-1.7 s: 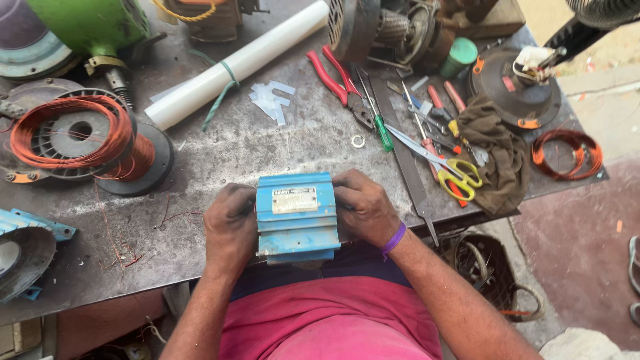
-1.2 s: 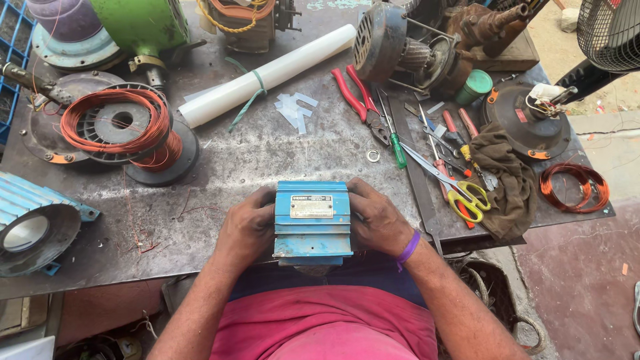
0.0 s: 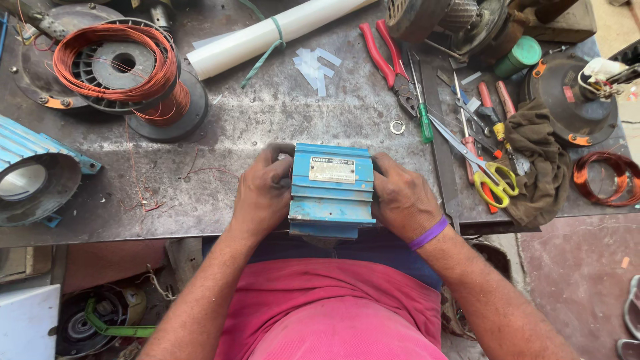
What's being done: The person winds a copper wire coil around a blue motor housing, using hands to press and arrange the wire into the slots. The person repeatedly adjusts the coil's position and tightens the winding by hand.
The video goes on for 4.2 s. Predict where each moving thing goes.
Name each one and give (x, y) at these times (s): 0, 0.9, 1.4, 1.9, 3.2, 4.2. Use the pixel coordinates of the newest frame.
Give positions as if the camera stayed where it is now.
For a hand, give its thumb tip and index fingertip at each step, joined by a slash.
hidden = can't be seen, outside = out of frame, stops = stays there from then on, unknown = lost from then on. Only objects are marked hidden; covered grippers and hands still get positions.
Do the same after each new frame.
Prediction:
blue motor housing with copper winding and nameplate: (331, 190) (353, 149) (350, 147) (341, 173) (369, 165) (341, 179)
left hand: (301, 173)/(300, 166) (288, 180)/(281, 168) (269, 183)/(269, 174) (277, 184)/(273, 176) (300, 170)/(292, 159) (281, 180)/(279, 173)
right hand: (373, 191)/(357, 169) (371, 121)/(367, 115) (386, 107)/(383, 108) (368, 122)/(352, 122) (417, 125)/(392, 112) (341, 168)/(338, 150)

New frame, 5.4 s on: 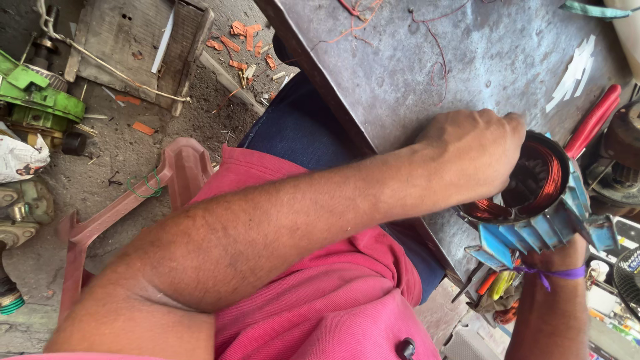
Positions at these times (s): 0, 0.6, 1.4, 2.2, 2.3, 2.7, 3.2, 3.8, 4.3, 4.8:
blue motor housing with copper winding and nameplate: (535, 200) (547, 180) (552, 188) (403, 231) (412, 215) (492, 222) stops
small translucent insulation strip: hidden hidden outside (537, 326) (529, 315) (560, 333) outside (592, 352) outside (508, 287)
left hand: (500, 162)/(499, 134) (510, 154)/(487, 117) (532, 110)/(521, 72) (512, 273)/(509, 267) (536, 274)/(523, 267) (631, 346)/outside outside/(627, 353) (592, 358)/(612, 357) outside outside
right hand: (559, 178)/(538, 156) (582, 102)/(578, 100) outside (537, 338)/(543, 332) (526, 337)/(532, 325) (541, 352)/(553, 347) outside (576, 347)/(588, 352) outside/(575, 356) (500, 299)/(502, 292)

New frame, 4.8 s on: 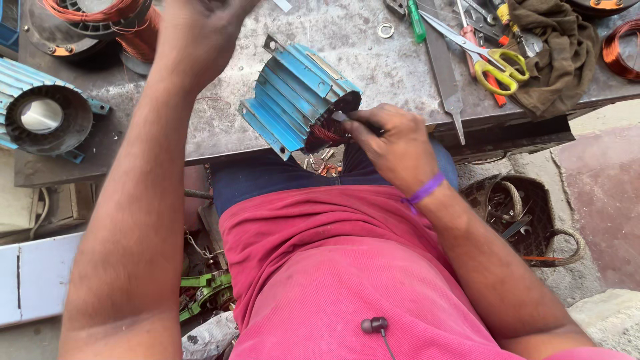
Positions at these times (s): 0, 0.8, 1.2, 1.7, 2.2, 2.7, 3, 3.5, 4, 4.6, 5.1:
left hand: outside (270, 73)/(264, 58) (271, 75)/(275, 64) (262, 78)/(272, 70) (251, 74)/(263, 65) (249, 74)/(260, 67) (244, 76)/(250, 66) (246, 77)/(256, 59) (250, 83)/(260, 72) outside (289, 64)/(274, 83)
right hand: (349, 127)/(351, 118) (336, 123)/(338, 122) (338, 118)/(340, 117) (338, 115)/(336, 104) (333, 109)/(333, 104) (332, 109)/(334, 104) (334, 107)/(333, 98) (338, 108)/(334, 99) (335, 92)/(350, 63) (355, 102)/(363, 83) (325, 146)/(345, 128)

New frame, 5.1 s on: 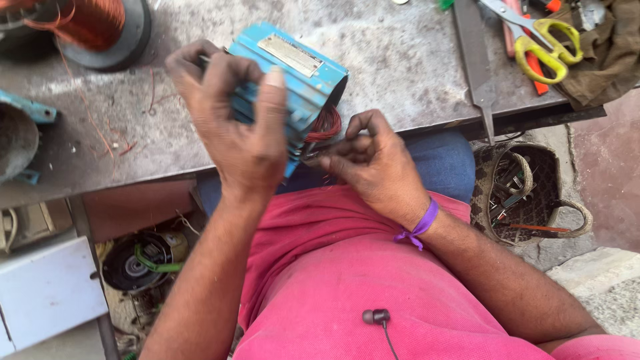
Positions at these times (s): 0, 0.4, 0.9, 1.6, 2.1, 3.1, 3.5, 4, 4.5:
blue motor housing with copper winding and nameplate: (285, 90) (264, 85) (259, 82) (244, 94) (248, 86) stops
left hand: (276, 72)/(257, 93) (211, 97)/(204, 104) (210, 90)/(204, 102) (200, 124)/(186, 120) (276, 159)/(267, 127) (279, 151)/(257, 121) (280, 148)/(258, 124) (277, 149)/(263, 130) (273, 153)/(260, 137)
right hand: (325, 160)/(348, 136) (374, 106)/(367, 104) (297, 155)/(274, 141) (319, 159)/(303, 143) (301, 131)/(280, 116) (299, 144)/(284, 104) (305, 132)/(281, 107) (307, 127)/(286, 113) (307, 135)/(299, 119)

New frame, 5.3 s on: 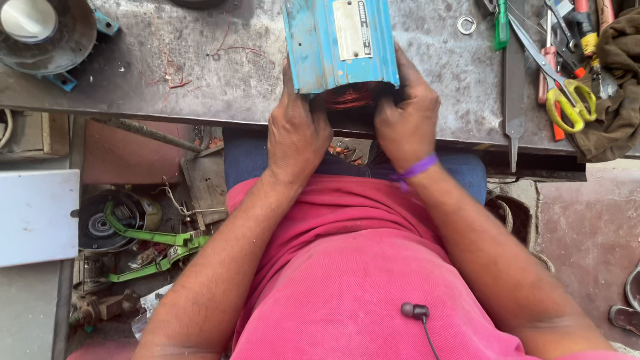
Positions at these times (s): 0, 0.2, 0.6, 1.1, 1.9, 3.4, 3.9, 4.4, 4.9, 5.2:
blue motor housing with copper winding and nameplate: (340, 48) (342, 45) (339, 42) (336, 36) (339, 29) (343, 32) (349, 25) stops
left hand: (318, 92)/(289, 48) (320, 89)/(286, 46) (320, 89)/(286, 46) (319, 83)/(289, 39) (318, 82)/(284, 41) (320, 83)/(292, 46) (305, 90)/(266, 16) (296, 113)/(317, 54) (297, 84)/(316, 32) (283, 105)/(302, 57)
right hand: (379, 86)/(391, 32) (344, 97)/(396, 34) (372, 83)/(384, 38) (367, 81)/(374, 36) (383, 72)/(387, 37) (383, 71)/(389, 49) (439, 90)/(456, 54) unknown

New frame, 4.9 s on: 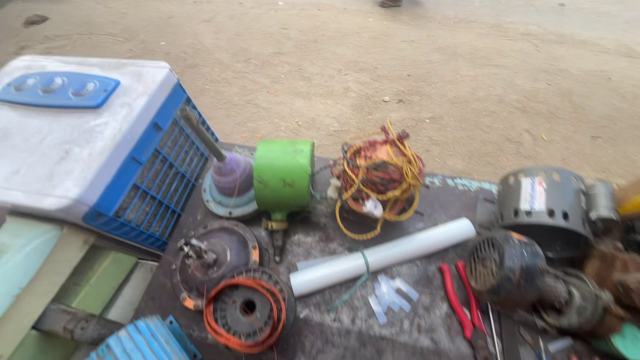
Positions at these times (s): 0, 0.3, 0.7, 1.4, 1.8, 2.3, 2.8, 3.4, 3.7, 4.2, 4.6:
blue motor housing with copper winding and nameplate: outside outside outside outside outside outside outside (329, 359) (330, 354) (332, 355) outside
left hand: outside/(323, 348) outside outside outside outside outside outside outside outside outside outside
right hand: outside/(400, 348) outside outside outside outside outside outside outside outside outside outside

